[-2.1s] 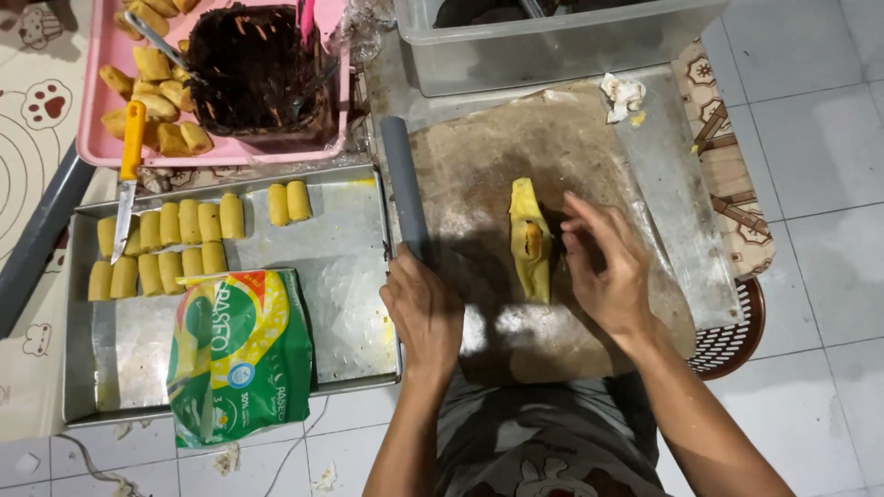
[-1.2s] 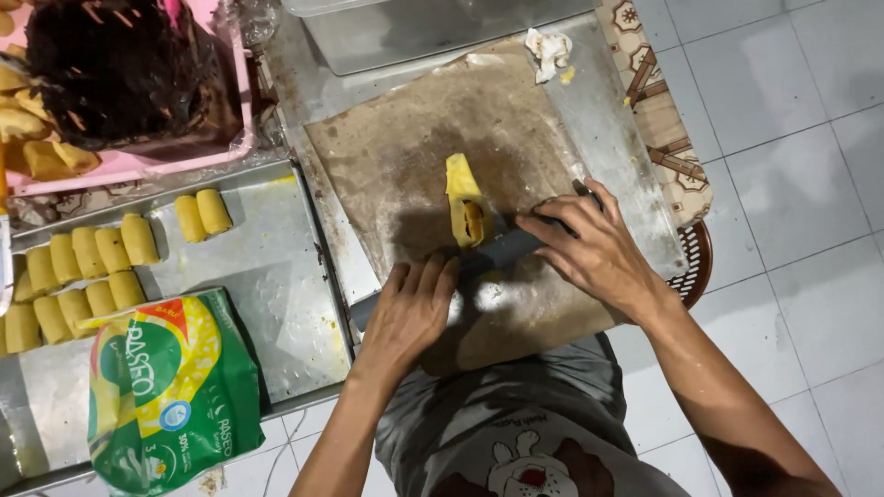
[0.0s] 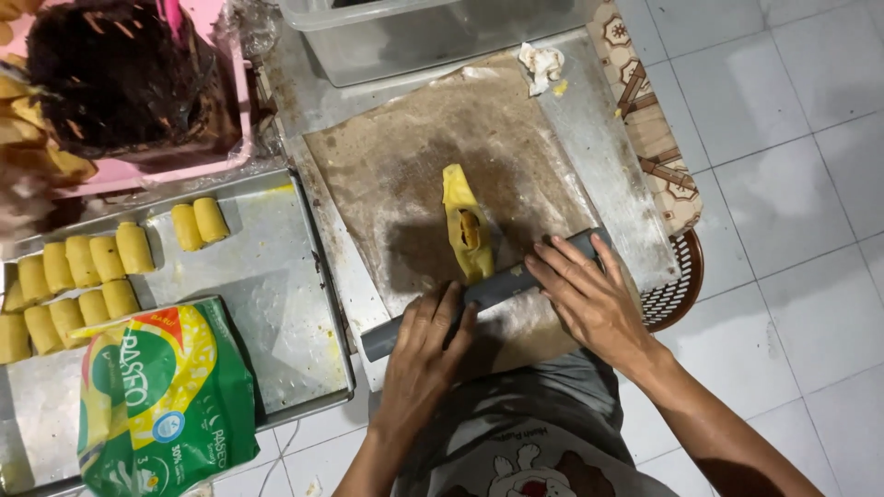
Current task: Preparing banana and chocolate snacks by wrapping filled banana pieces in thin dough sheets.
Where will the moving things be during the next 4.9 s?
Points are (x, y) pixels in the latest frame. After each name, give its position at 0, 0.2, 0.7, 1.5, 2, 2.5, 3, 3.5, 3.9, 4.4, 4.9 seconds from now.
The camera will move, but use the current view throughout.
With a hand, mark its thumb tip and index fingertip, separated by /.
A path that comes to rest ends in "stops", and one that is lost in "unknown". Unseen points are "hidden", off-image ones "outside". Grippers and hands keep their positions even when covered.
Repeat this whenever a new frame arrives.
grey pipe rolling pin: (486, 293) (487, 294) (430, 194) (431, 184) (423, 169) (422, 139) (422, 135) (417, 180) (422, 174) (420, 153) (418, 125)
left hand: (446, 339)/(473, 306) (449, 332)/(472, 296) (402, 221)/(411, 190) (409, 206)/(413, 179) (416, 164)/(408, 121) (416, 133)/(398, 107) (395, 168)/(396, 127) (390, 208)/(400, 168) (410, 195)/(406, 149) (411, 178)/(398, 141) (401, 155)/(395, 103)
right hand: (548, 289)/(530, 263) (546, 281)/(533, 266) (501, 186)/(486, 163) (477, 195)/(467, 140) (461, 164)/(456, 104) (452, 109)/(452, 69) (458, 137)/(456, 107) (491, 183)/(463, 152) (468, 177)/(456, 129) (465, 128)/(451, 91) (489, 123)/(469, 83)

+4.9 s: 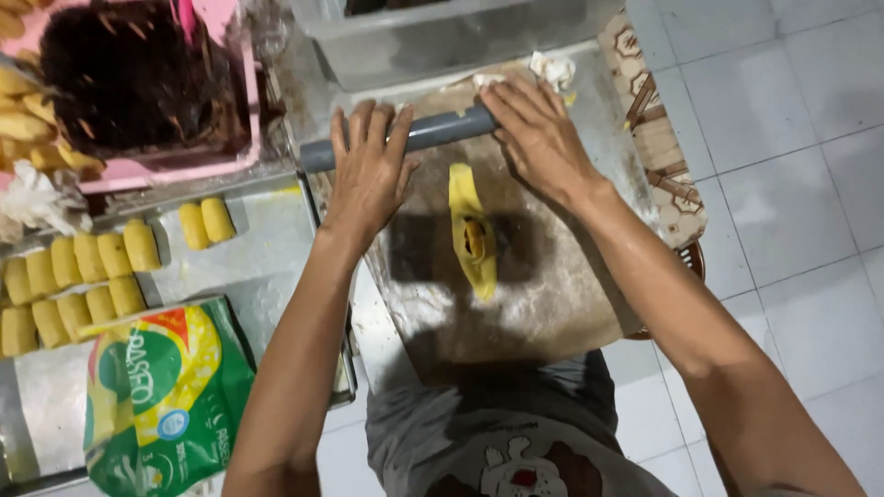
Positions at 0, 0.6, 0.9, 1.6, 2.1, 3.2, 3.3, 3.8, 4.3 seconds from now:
grey pipe rolling pin: (431, 131) (431, 138) (431, 138) (432, 139) (500, 262) (499, 266) (499, 270) (506, 288) (512, 304)
left hand: (413, 159)/(408, 109) (472, 303)/(475, 292) (481, 296)/(483, 289) (480, 332)/(493, 293) (437, 294)/(448, 262) (448, 308)/(449, 273) (447, 311)/(449, 278) (441, 355)/(460, 316) (420, 361)/(466, 318)
right hand: (501, 130)/(483, 90) (496, 296)/(490, 289) (492, 291)/(487, 290) (480, 144)/(468, 109) (555, 260)/(540, 231) (527, 272)/(520, 230) (529, 274)/(522, 233) (562, 282)/(539, 258) (564, 317)/(550, 293)

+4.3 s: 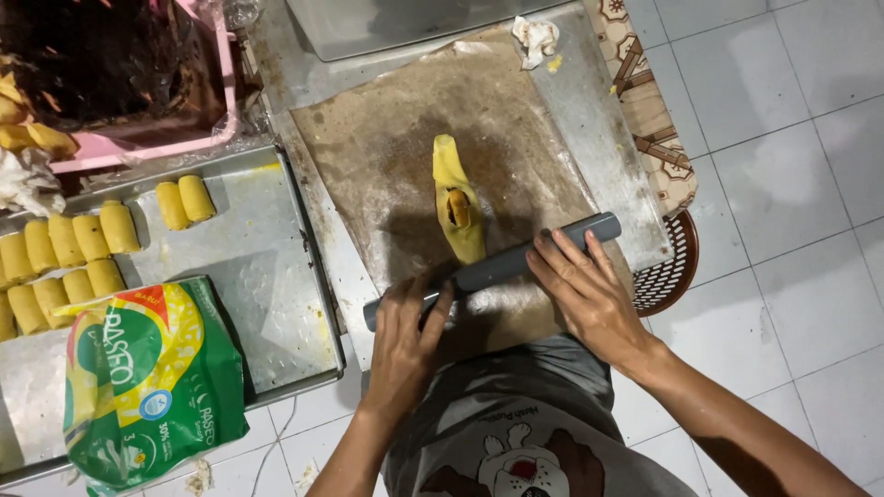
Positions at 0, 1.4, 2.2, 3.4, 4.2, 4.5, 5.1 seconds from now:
grey pipe rolling pin: (493, 271) (414, 109) stops
yellow dough wrap with banana filling: (457, 207) (454, 203) (448, 195) (445, 183) stops
left hand: (405, 335)/(447, 287) (396, 217)/(389, 200) (446, 229)/(452, 227) (451, 207)/(446, 198) (446, 181)/(437, 173) (442, 179)/(440, 168) (456, 234)/(437, 193)
right hand: (548, 284)/(532, 258) (477, 261)/(467, 259) (477, 215)/(469, 208) (454, 200)/(459, 200) (451, 176)/(458, 179) (451, 178)/(456, 178) (454, 176)/(444, 175)

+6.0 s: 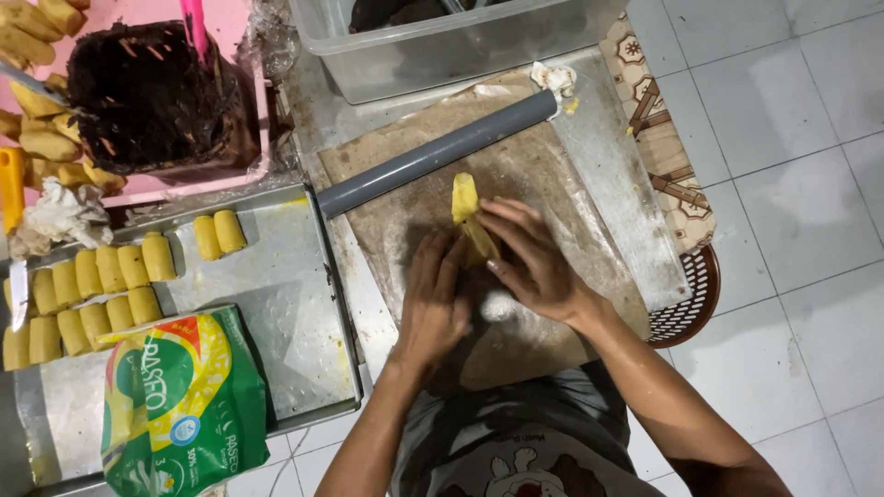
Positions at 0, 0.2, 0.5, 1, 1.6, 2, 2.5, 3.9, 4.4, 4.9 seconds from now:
grey pipe rolling pin: (439, 152) (439, 152) (439, 152) (439, 152) (439, 152) (437, 153) (455, 192) (438, 150) (434, 138) (434, 138)
left hand: (465, 282)/(468, 243) (469, 277)/(468, 242) (473, 267)/(454, 228) (474, 264)/(455, 224) (442, 237)/(453, 210) (430, 224)/(445, 199) (405, 219)/(418, 182) (409, 186)/(421, 148) (465, 276)/(462, 214) (463, 274)/(463, 222)
right hand: (491, 257)/(479, 218) (495, 258)/(479, 225) (518, 244)/(510, 217) (504, 250)/(504, 208) (512, 210)/(486, 196) (486, 163)/(457, 136) (493, 192)/(483, 164) (455, 104)/(460, 64) (481, 264)/(470, 218) (481, 261)/(466, 215)

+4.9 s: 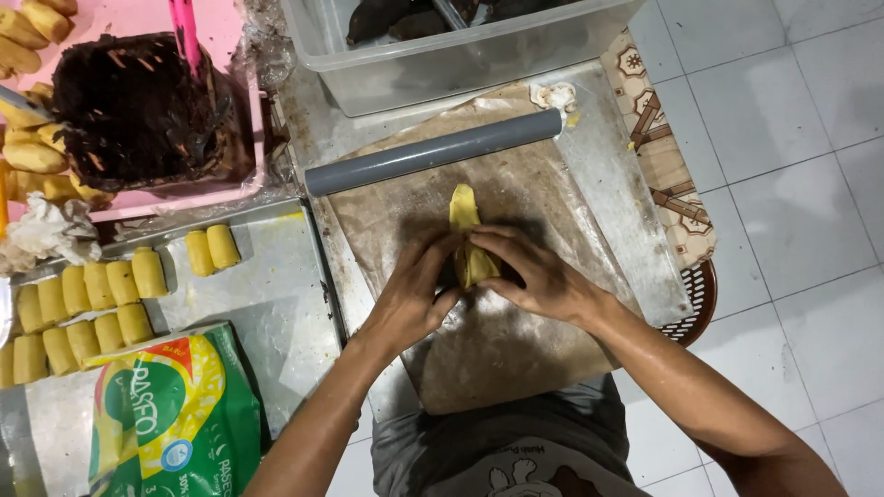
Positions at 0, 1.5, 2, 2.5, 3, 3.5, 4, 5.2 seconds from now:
yellow dough wrap with banana filling: (472, 250) (466, 209) (460, 212) (463, 205) (460, 203) (444, 230) (445, 267) (449, 260)
left hand: (464, 292)/(465, 240) (455, 187)/(453, 179) (443, 207)/(449, 202) (461, 221)/(454, 220) (461, 196)/(430, 204) (429, 224)/(439, 216) (455, 274)/(439, 233) (471, 281)/(454, 246)
right hand: (483, 278)/(468, 233) (474, 239)/(455, 176) (477, 235)/(440, 200) (467, 233)/(441, 201) (455, 228)/(440, 181) (475, 276)/(454, 191) (446, 315)/(432, 233) (445, 273)/(452, 229)

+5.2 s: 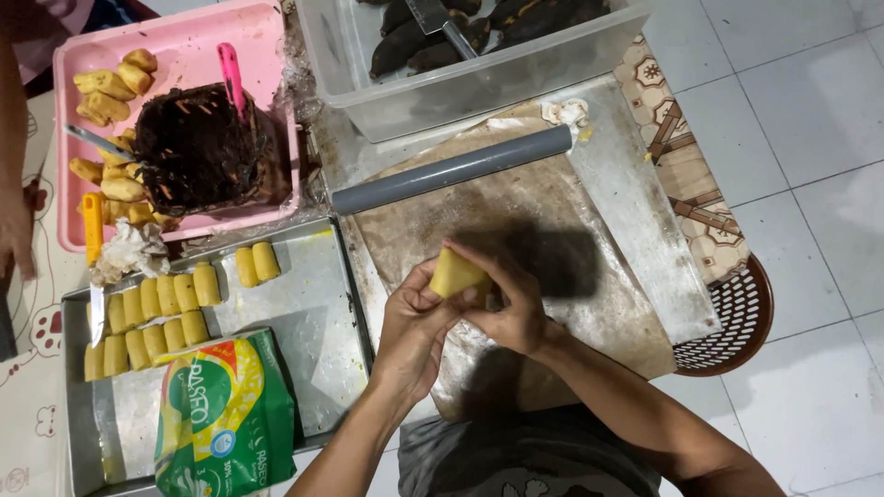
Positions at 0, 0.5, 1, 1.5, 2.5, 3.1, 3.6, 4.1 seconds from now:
left hand: (473, 293)/(460, 260) (434, 266)/(448, 258) (439, 271)/(439, 248) (444, 269)/(457, 252) (458, 285)/(463, 260) (442, 264)/(461, 251) (454, 263)/(466, 243) (450, 267)/(454, 245)
right hand: (447, 285)/(449, 245) (437, 283)/(445, 232) (446, 322)/(463, 210) (432, 307)/(437, 230) (449, 320)/(441, 243) (447, 303)/(441, 247) (437, 309)/(444, 223) (437, 292)/(440, 227)

